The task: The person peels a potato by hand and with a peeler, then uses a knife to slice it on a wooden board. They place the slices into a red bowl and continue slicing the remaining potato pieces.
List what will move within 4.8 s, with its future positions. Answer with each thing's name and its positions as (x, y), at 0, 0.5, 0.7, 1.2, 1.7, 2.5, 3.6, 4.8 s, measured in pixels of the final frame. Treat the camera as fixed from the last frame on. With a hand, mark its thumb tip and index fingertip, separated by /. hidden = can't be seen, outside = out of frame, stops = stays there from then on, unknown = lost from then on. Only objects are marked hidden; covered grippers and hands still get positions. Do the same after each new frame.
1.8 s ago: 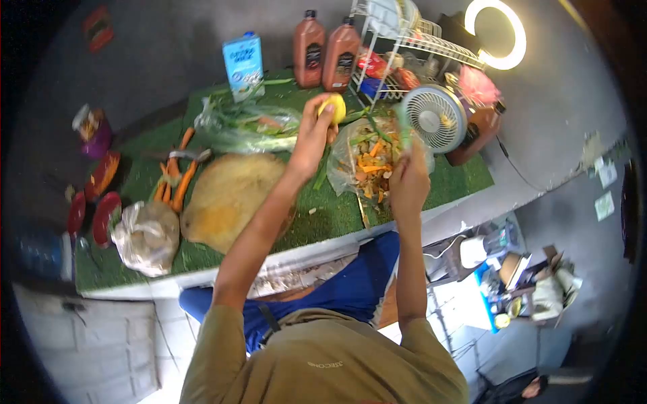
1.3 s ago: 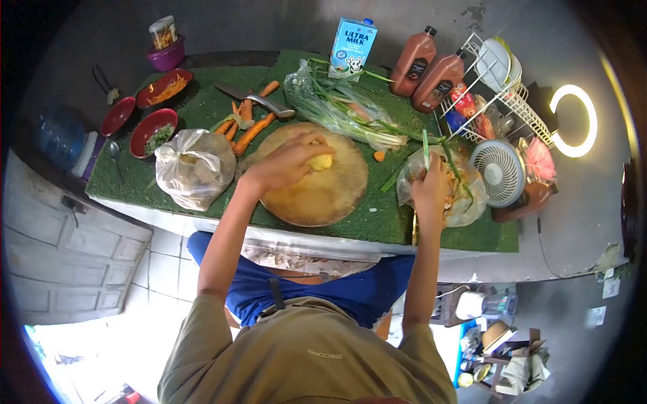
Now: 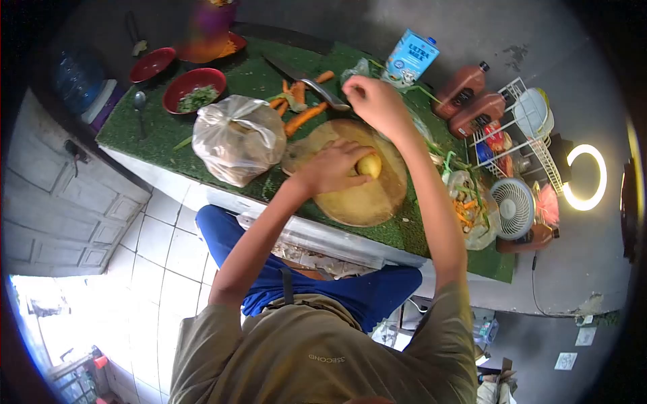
peeled yellow potato: (369, 166) (372, 163) (370, 169) (371, 169) (366, 170) (363, 169) (361, 168) (371, 182)
large steel kitchen knife: (306, 82) (355, 59) (417, 143) (396, 185) (382, 179) (379, 179) (374, 177) (377, 188)
right hand: (349, 89)/(348, 87) (354, 105)/(363, 90) (409, 186)/(423, 168) (390, 237)/(406, 203) (377, 232)/(391, 198) (372, 236)/(386, 202) (364, 240)/(380, 200) (370, 220)/(377, 194)

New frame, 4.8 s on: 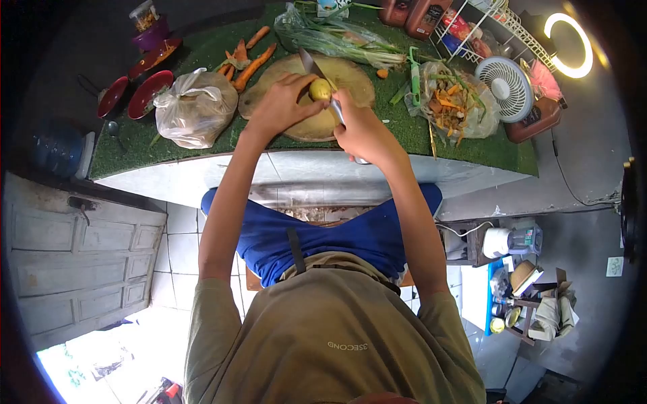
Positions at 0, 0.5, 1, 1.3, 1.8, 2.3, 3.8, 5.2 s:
peeled yellow potato: (320, 90) (310, 73) (314, 70) hidden hidden hidden hidden hidden
large steel kitchen knife: (330, 93) (347, 121) (364, 78) (360, 62) (359, 69) (348, 79) (313, 77) (359, 106)
bunch of yellow potato slices: hidden hidden hidden (312, 60) (308, 80) (312, 82) (313, 89) (314, 92)
left hand: (326, 103)/(315, 77) (318, 79)/(295, 77) (336, 46)/(366, 64) (295, 40)/(318, 61) (306, 82)/(291, 75) (315, 91)/(306, 74) (317, 94)/(305, 80) (315, 104)/(307, 84)
right hand: (337, 127)/(335, 101) (361, 159)/(359, 127) (374, 123)/(378, 88) (349, 108)/(370, 77) (363, 102)/(373, 79) (359, 111)/(362, 87) (330, 117)/(325, 94) (373, 145)/(376, 116)

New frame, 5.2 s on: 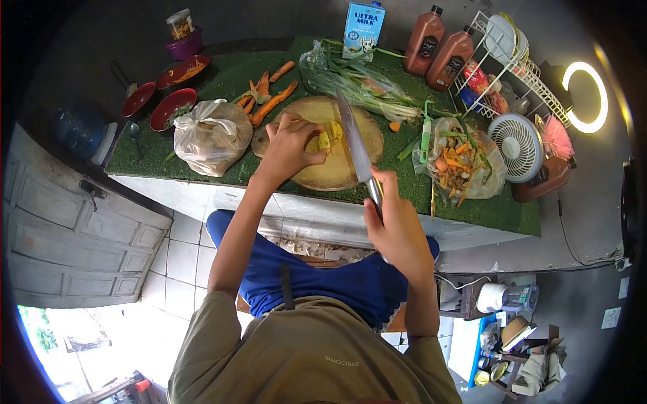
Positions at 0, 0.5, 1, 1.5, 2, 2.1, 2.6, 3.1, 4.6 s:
large steel kitchen knife: (361, 165) (336, 148) (333, 149) (329, 151) (329, 151) (329, 149) (329, 145) (327, 145) (322, 140)
right hand: (369, 204)/(376, 177) (344, 187)/(347, 160) (341, 191)/(345, 166) (339, 196)/(341, 169) (339, 191)/(342, 167) (334, 184)/(337, 161) (332, 177)/(337, 154) (331, 179)/(335, 155) (328, 180)/(332, 153)

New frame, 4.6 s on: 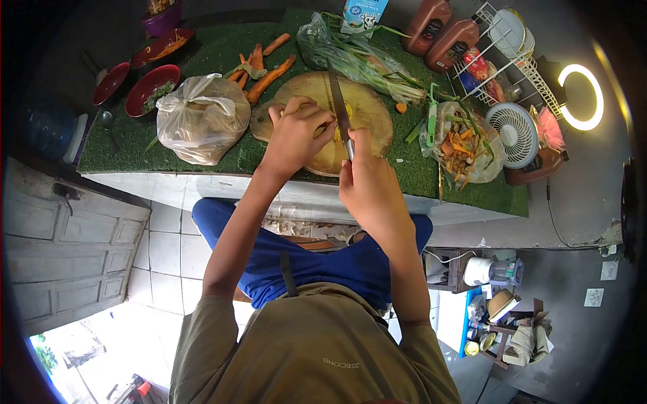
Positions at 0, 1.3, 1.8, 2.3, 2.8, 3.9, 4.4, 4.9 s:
large steel kitchen knife: (343, 123) (340, 125) (340, 115) (340, 125) (332, 113) (335, 121) (337, 126) (330, 116)
right hand: (349, 167)/(354, 138) (343, 167)/(348, 138) (343, 148)/(347, 123) (344, 166)/(350, 141) (334, 154)/(338, 130) (341, 165)/(346, 137) (340, 160)/(343, 135) (334, 154)/(337, 130)

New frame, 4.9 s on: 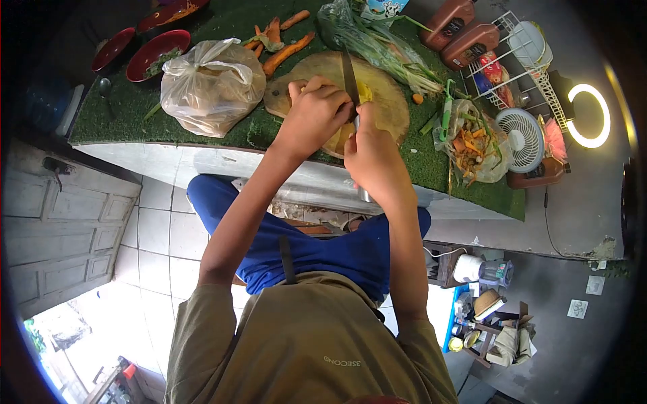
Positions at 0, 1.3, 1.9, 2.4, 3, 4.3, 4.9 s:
large steel kitchen knife: (353, 97) (388, 102) (429, 117) (428, 118) (427, 122) (423, 123) (422, 122)
bunch of yellow potato slices: hidden (367, 125) (358, 115) (359, 118) (366, 135) (350, 161) (342, 143)
left hand: (347, 110)/(344, 104) (361, 74)/(374, 80) (373, 94)/(348, 88) (379, 138)/(360, 105) (384, 155)/(374, 120) (371, 154)/(365, 149) (370, 136)/(356, 132)
right hand: (353, 137)/(359, 112) (394, 131)/(392, 105) (425, 136)/(427, 123) (425, 139)/(428, 125) (426, 143)/(430, 127) (423, 146)/(427, 127) (421, 146)/(425, 127)

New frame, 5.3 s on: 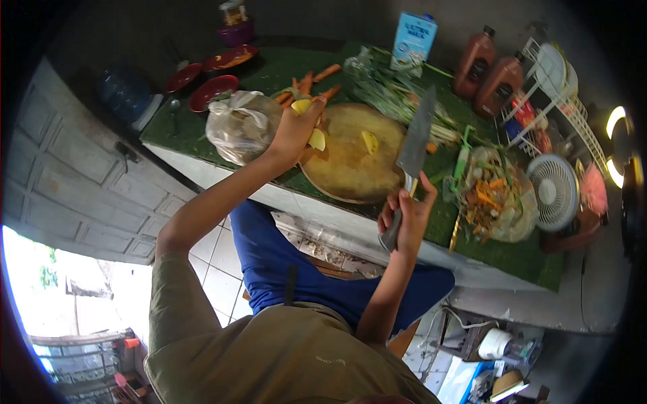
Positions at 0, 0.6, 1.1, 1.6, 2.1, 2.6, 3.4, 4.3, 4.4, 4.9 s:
large steel kitchen knife: (410, 166) (411, 159) (415, 160) (411, 162) (407, 161) (429, 131) (428, 132) (401, 45) (435, 63) (456, 178)
bunch of yellow potato slices: (301, 106) (183, 76) (194, 83) (177, 80) (234, 93) (378, 151) (400, 149) (321, 87) (329, 87) (329, 87)
red bowl with black outside: (184, 77) (184, 77) (182, 79) (173, 74) (254, 39) (376, 127) (401, 131) (321, 75) stops
bunch of carrots: (306, 93) (306, 93) (306, 93) (306, 93) (306, 93) (306, 93) (296, 101) (275, 87) stops
left hand: (324, 95)/(325, 116) (181, 57)/(174, 64) (182, 67)/(176, 70) (163, 88)/(160, 92) (234, 44)/(236, 50) (339, 120)/(334, 124) (311, 101)/(312, 89) (300, 61)/(299, 73) (307, 71)/(301, 80) (356, 113)/(365, 98)
right hand: (407, 189)/(422, 174) (403, 187)/(425, 173) (408, 188)/(431, 176) (404, 185)/(425, 172) (401, 184)/(419, 170) (417, 137)/(433, 137) (427, 138)/(430, 123) (397, 44)/(417, 41) (443, 74)/(458, 61) (458, 195)/(462, 186)

